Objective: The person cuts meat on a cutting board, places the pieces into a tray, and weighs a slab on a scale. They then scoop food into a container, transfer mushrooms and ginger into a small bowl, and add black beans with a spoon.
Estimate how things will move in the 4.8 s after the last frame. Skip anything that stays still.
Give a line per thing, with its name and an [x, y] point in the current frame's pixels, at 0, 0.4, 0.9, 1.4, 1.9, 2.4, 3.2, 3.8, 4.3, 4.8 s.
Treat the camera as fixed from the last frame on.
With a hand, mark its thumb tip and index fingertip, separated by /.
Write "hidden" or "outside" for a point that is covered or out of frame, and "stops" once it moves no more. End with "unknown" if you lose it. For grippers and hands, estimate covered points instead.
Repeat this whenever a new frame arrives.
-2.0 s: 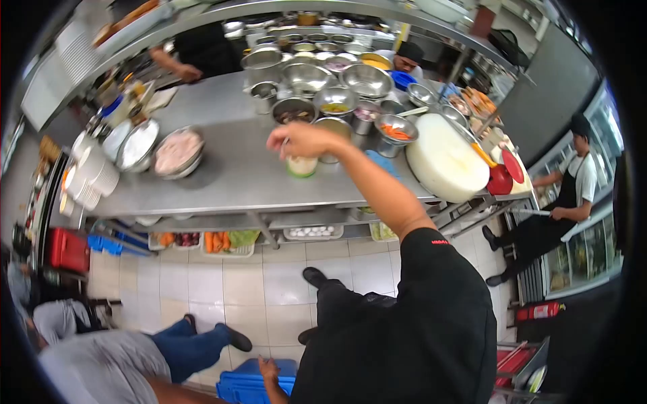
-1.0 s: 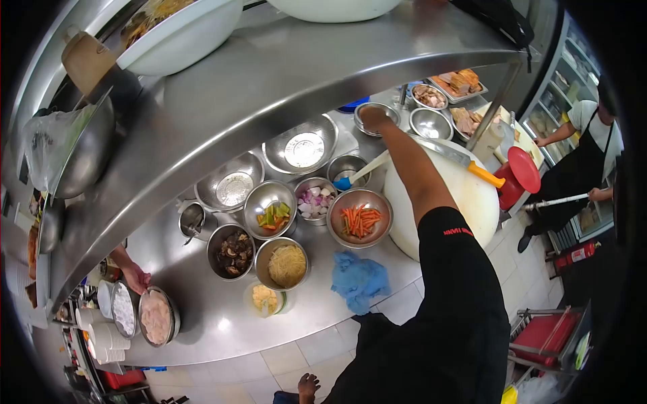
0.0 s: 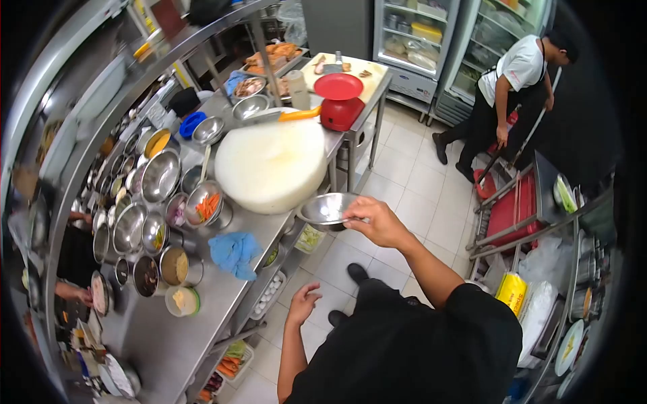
small steel bowl: [328, 210] [442, 150] [439, 100] [411, 68] [371, 53] [345, 74] [327, 110] [329, 109] [323, 102] [323, 107]
pale fish slices: hidden hidden hidden hidden hidden hidden [293, 131] [302, 126] [314, 110] [319, 116]
left hand: [319, 293]/[319, 284] [399, 177]/[401, 184] [424, 115]/[424, 118] [408, 81]/[408, 81] [377, 71]/[376, 71] [353, 83]/[354, 84] [336, 118]/[337, 117] [337, 119]/[338, 118] [326, 120]/[328, 120] [327, 125]/[327, 124]
right hand: [349, 225]/[347, 219] [431, 183]/[430, 179] [468, 119]/[468, 114] [446, 85]/[446, 86] [391, 57]/[391, 57] [339, 70]/[338, 71] [297, 128]/[290, 128] [304, 124]/[300, 126] [312, 109]/[311, 111] [319, 114]/[315, 116]

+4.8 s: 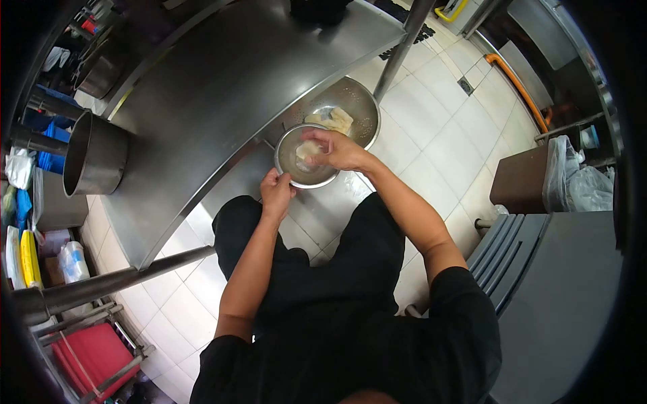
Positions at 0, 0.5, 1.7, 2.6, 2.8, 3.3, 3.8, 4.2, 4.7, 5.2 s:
small steel bowl: [306, 157] [281, 169] [286, 161] [277, 159] [279, 162] [292, 159] [310, 153] [296, 155] [291, 161] [292, 168]
pale fish slices: [308, 151] [281, 170] [283, 166] [275, 164] [277, 168] [289, 165] [307, 159] [292, 160] [286, 167] [287, 172]
pale fish slices: hidden [322, 140] [322, 140] [315, 139] [317, 129] [340, 123] [336, 115] [327, 116] hidden hidden
left hand: [288, 174]/[289, 174] [265, 188]/[263, 192] [269, 182]/[265, 187] [261, 180]/[258, 186] [260, 181]/[258, 188] [273, 176]/[270, 183] [289, 170]/[288, 172] [278, 172]/[275, 178] [272, 180]/[270, 185] [273, 187]/[271, 192]
right hand: [315, 150]/[308, 136] [341, 121]/[344, 116] [331, 122]/[334, 110] [317, 133]/[311, 122] [319, 135]/[312, 124] [343, 126]/[334, 116] [338, 120]/[334, 115] [339, 114]/[338, 112] [335, 113]/[327, 105] [336, 116]/[332, 110]

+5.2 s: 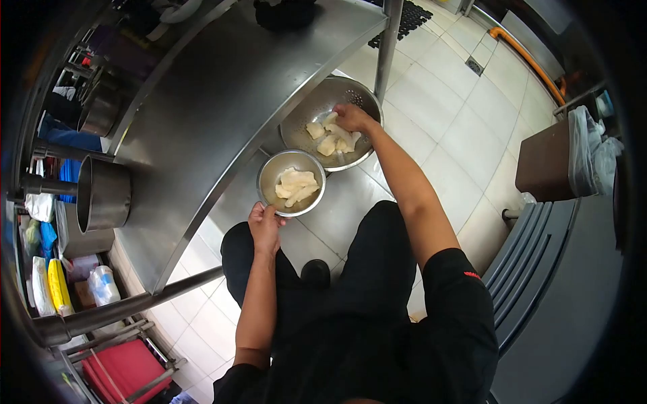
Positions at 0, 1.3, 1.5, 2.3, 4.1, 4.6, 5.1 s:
small steel bowl: [291, 183] [366, 171] [409, 213] hidden [91, 42] [101, 1] [101, 1]
pale fish slices: [288, 188] [361, 175] [404, 215] hidden [90, 43] [100, 1] [100, 1]
left hand: [275, 205]/[273, 211] [333, 188]/[333, 185] [359, 237]/[362, 232] unknown
right hand: [337, 120]/[332, 114] [414, 119]/[417, 119] [518, 133]/[509, 135] unknown

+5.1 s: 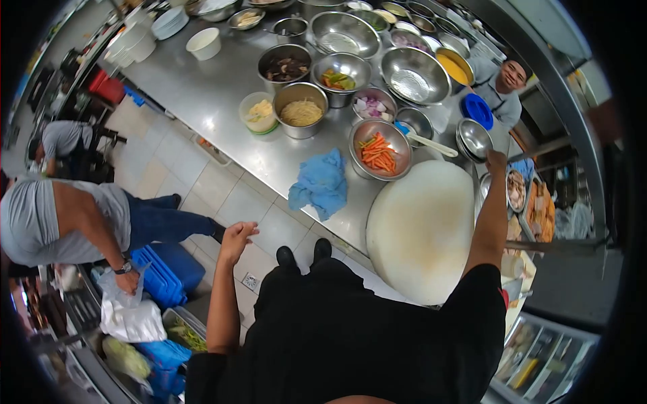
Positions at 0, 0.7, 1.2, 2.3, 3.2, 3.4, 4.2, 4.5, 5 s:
small steel bowl: [474, 139] [334, 143] [206, 138] [197, 136] [225, 100] [219, 105] [223, 144] [240, 153] [254, 142]
brown mushroom slices: hidden hidden hidden [288, 70] [219, 102] [213, 108] [218, 148] [237, 159] [249, 152]
pinch of ginger strips: hidden hidden hidden hidden hidden hidden [308, 114] [298, 108] [300, 101]
left hand: [253, 223]/[256, 223] [293, 164]/[297, 153] [185, 156]/[186, 151] [178, 147]/[178, 145] [201, 113]/[202, 113] [198, 119]/[198, 118] [201, 156]/[202, 155] [217, 167]/[219, 165] [229, 159]/[230, 159]
right hand: [487, 151]/[487, 157] [371, 124]/[374, 121] [288, 64]/[292, 62] [291, 65]/[287, 63] [299, 67]/[302, 65] [293, 65]/[296, 62] [311, 110]/[314, 108] [304, 108]/[306, 106] [304, 101]/[308, 102]

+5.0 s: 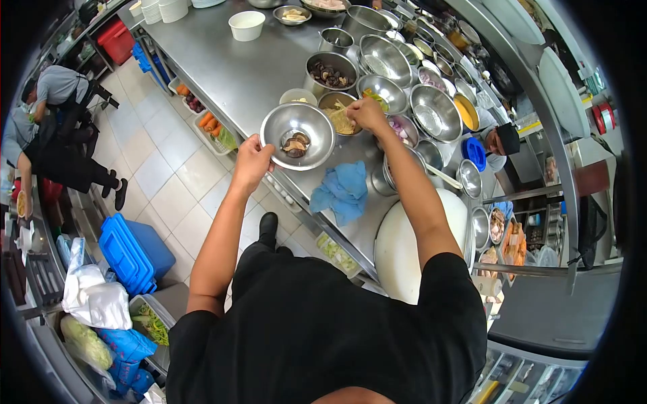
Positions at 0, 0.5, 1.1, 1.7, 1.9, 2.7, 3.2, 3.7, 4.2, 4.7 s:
small steel bowl: [297, 136] [305, 146] [300, 160] [273, 186] [267, 188] [241, 198] [195, 217] [140, 228] [157, 219] [139, 213]
blue cloth: [341, 191] [341, 191] [341, 191] [341, 191] [341, 191] [347, 167] [298, 170] [347, 197] [286, 165] [292, 205]
brown mushroom slices: [295, 144] [299, 155] [300, 171] [276, 196] [270, 196] [244, 204] [201, 221] [148, 230] [163, 222] [142, 218]
pinch of ginger strips: [342, 110] [306, 151] [299, 165] [275, 193] [269, 194] [243, 204] [201, 221] [148, 230] [163, 222] [141, 217]
left hand: [273, 146]/[273, 146] [282, 157]/[281, 157] [277, 173]/[276, 171] [250, 204]/[250, 201] [247, 203]/[247, 201] [222, 215]/[221, 213] [176, 235]/[175, 234] [131, 248]/[130, 245] [142, 236]/[142, 234] [131, 235]/[132, 238]
right hand: [346, 111]/[348, 113] [311, 151]/[313, 149] [317, 141]/[315, 144] [345, 110]/[342, 104] [348, 114]/[344, 107] [357, 166]/[366, 149] [300, 173]/[296, 160] [342, 200]/[354, 185] [290, 170]/[295, 152] [308, 191]/[302, 173]

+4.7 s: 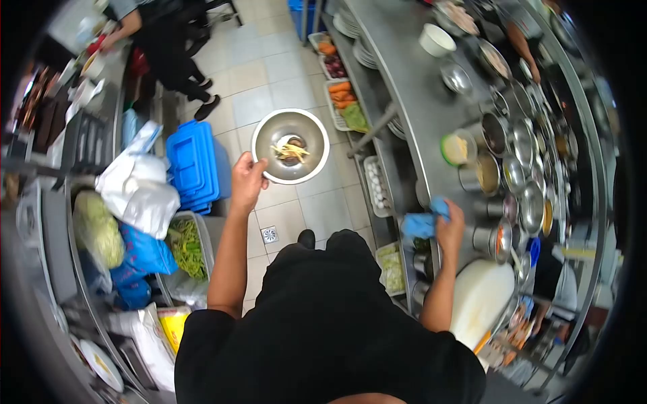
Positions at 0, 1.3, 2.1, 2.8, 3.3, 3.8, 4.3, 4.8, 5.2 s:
small steel bowl: [290, 146] [256, 397] outside outside stops
brown mushroom slices: [291, 153] [260, 397] outside outside stops
pinch of ginger strips: [290, 151] [260, 397] outside outside stops
left hand: [265, 161]/[264, 165] [271, 401]/[275, 402] outside outside stops
right hand: [445, 219]/[448, 202] outside outside outside outside outside outside outside outside

